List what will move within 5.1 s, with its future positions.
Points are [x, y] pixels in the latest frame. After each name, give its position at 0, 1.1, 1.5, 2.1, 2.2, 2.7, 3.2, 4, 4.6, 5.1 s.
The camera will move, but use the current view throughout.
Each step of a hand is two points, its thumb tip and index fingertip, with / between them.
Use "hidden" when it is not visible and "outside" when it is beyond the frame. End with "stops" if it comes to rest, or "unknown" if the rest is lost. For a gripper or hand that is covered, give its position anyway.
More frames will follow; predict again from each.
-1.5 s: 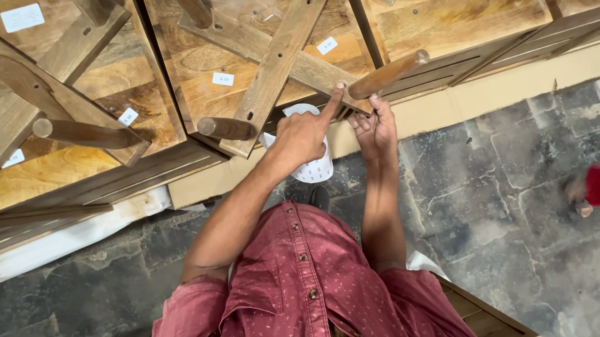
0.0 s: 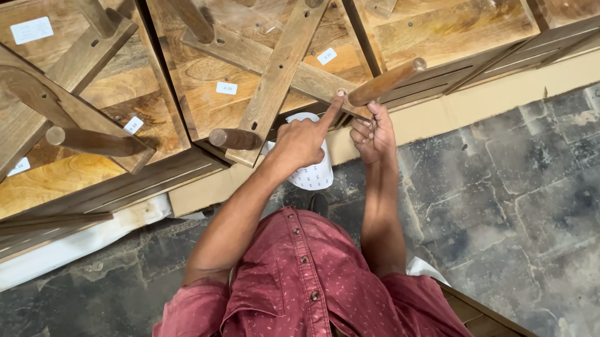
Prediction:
white sheet of labels: [311, 167] [312, 167] [312, 168] [313, 169] [315, 170] [312, 171] [311, 191] [337, 186] [309, 191] [296, 200]
wooden cross frame with legs: [278, 66] [283, 67] [285, 69] [287, 68] [288, 69] [284, 69] [226, 49] [186, 78] stops
left hand: [312, 152]/[339, 92] [312, 153]/[342, 95] [310, 154]/[344, 98] [312, 153]/[345, 95] [313, 154]/[346, 97] [308, 156]/[336, 101] [295, 191]/[303, 170] [299, 209]/[304, 191] [297, 217]/[305, 197] [285, 209]/[302, 192]
right hand: [372, 104]/[367, 104] [374, 104]/[369, 106] [374, 107]/[370, 117] [379, 107]/[384, 111] [381, 107]/[389, 116] [360, 107]/[379, 93] [309, 87]/[321, 79] [381, 170]/[406, 139] [328, 197]/[330, 177] [317, 198]/[320, 186]

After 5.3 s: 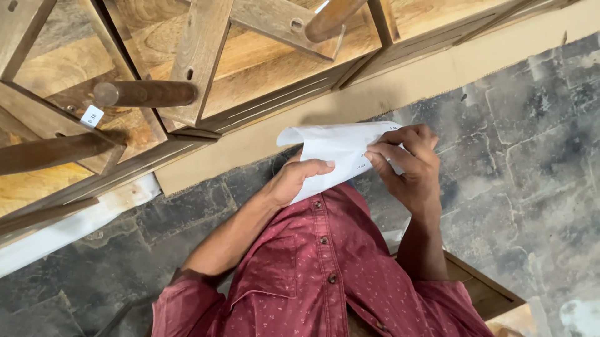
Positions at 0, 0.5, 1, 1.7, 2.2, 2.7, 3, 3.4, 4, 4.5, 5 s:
white sheet of labels: [337, 154] [338, 139] [338, 137] [331, 146] [329, 146] [332, 150] [334, 151] [334, 129] [352, 137] [360, 147] [373, 135]
small white sticker: hidden [422, 23] [417, 0] outside outside outside outside [345, 9] stops
left hand: [326, 165]/[339, 147] [333, 153]/[330, 133] [331, 152]/[332, 136] [321, 160]/[328, 145] [322, 162]/[328, 145] [322, 164]/[330, 149] [319, 160]/[333, 158] [309, 146]/[328, 141] [327, 174]/[354, 150] [337, 148]/[358, 142] [342, 132]/[367, 125]
right hand: [364, 157]/[371, 148] [425, 26]/[431, 33] [414, 3]/outside outside outside outside outside [375, 120]/[382, 101] [393, 137]/[398, 113] [409, 140]/[413, 122] [415, 129]/[420, 120]

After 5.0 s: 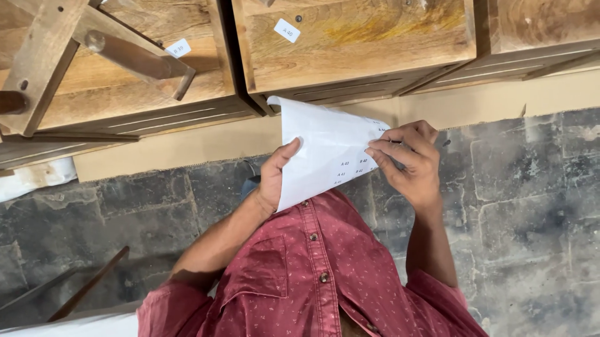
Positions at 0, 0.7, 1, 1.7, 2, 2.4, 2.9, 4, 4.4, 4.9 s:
white sheet of labels: [325, 150] [330, 152] [323, 149] [320, 146] [317, 147] [316, 145] [319, 143] [309, 150] [306, 154] [314, 166]
wooden cross frame with legs: outside outside outside outside outside outside outside outside [382, 10] [398, 23]
small white sticker: hidden [424, 49] [428, 17] [444, 19] [437, 21] [454, 20] [462, 19] [447, 13] stops
left hand: [294, 142]/[324, 139] [296, 142]/[324, 144] [291, 143]/[319, 147] [289, 142]/[317, 147] [289, 145]/[317, 148] [289, 142]/[315, 145] [291, 143]/[315, 145] [282, 153]/[307, 154] [277, 157]/[301, 156] [282, 175]/[303, 172]
right hand: [367, 151]/[372, 143] [433, 48]/[439, 49] [438, 13]/[440, 11] [447, 7]/[461, 20] [445, 5]/[457, 11] [456, 20]/[464, 21] [474, 25]/[476, 23] outside [492, 52]/[509, 53] [514, 77]/[541, 71]

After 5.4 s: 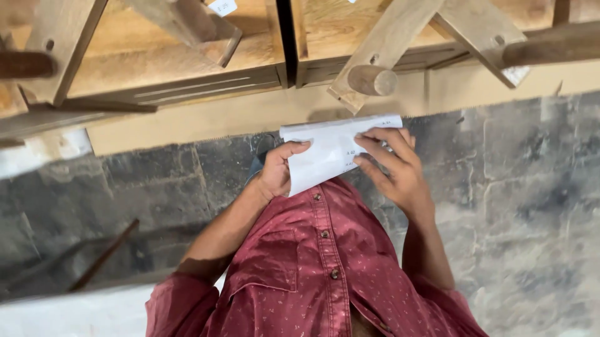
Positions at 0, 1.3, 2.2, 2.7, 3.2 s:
white sheet of labels: [333, 150] [299, 106] [301, 115] [304, 115] [286, 107]
left hand: [303, 144]/[326, 145] [289, 130]/[282, 116] [296, 132]/[284, 117] [297, 135]/[283, 112] [291, 124]/[275, 90]
right hand: [357, 159]/[360, 139] [378, 77]/[370, 64] [360, 72]/[349, 68] [382, 65]/[378, 56] [391, 66]/[390, 67]

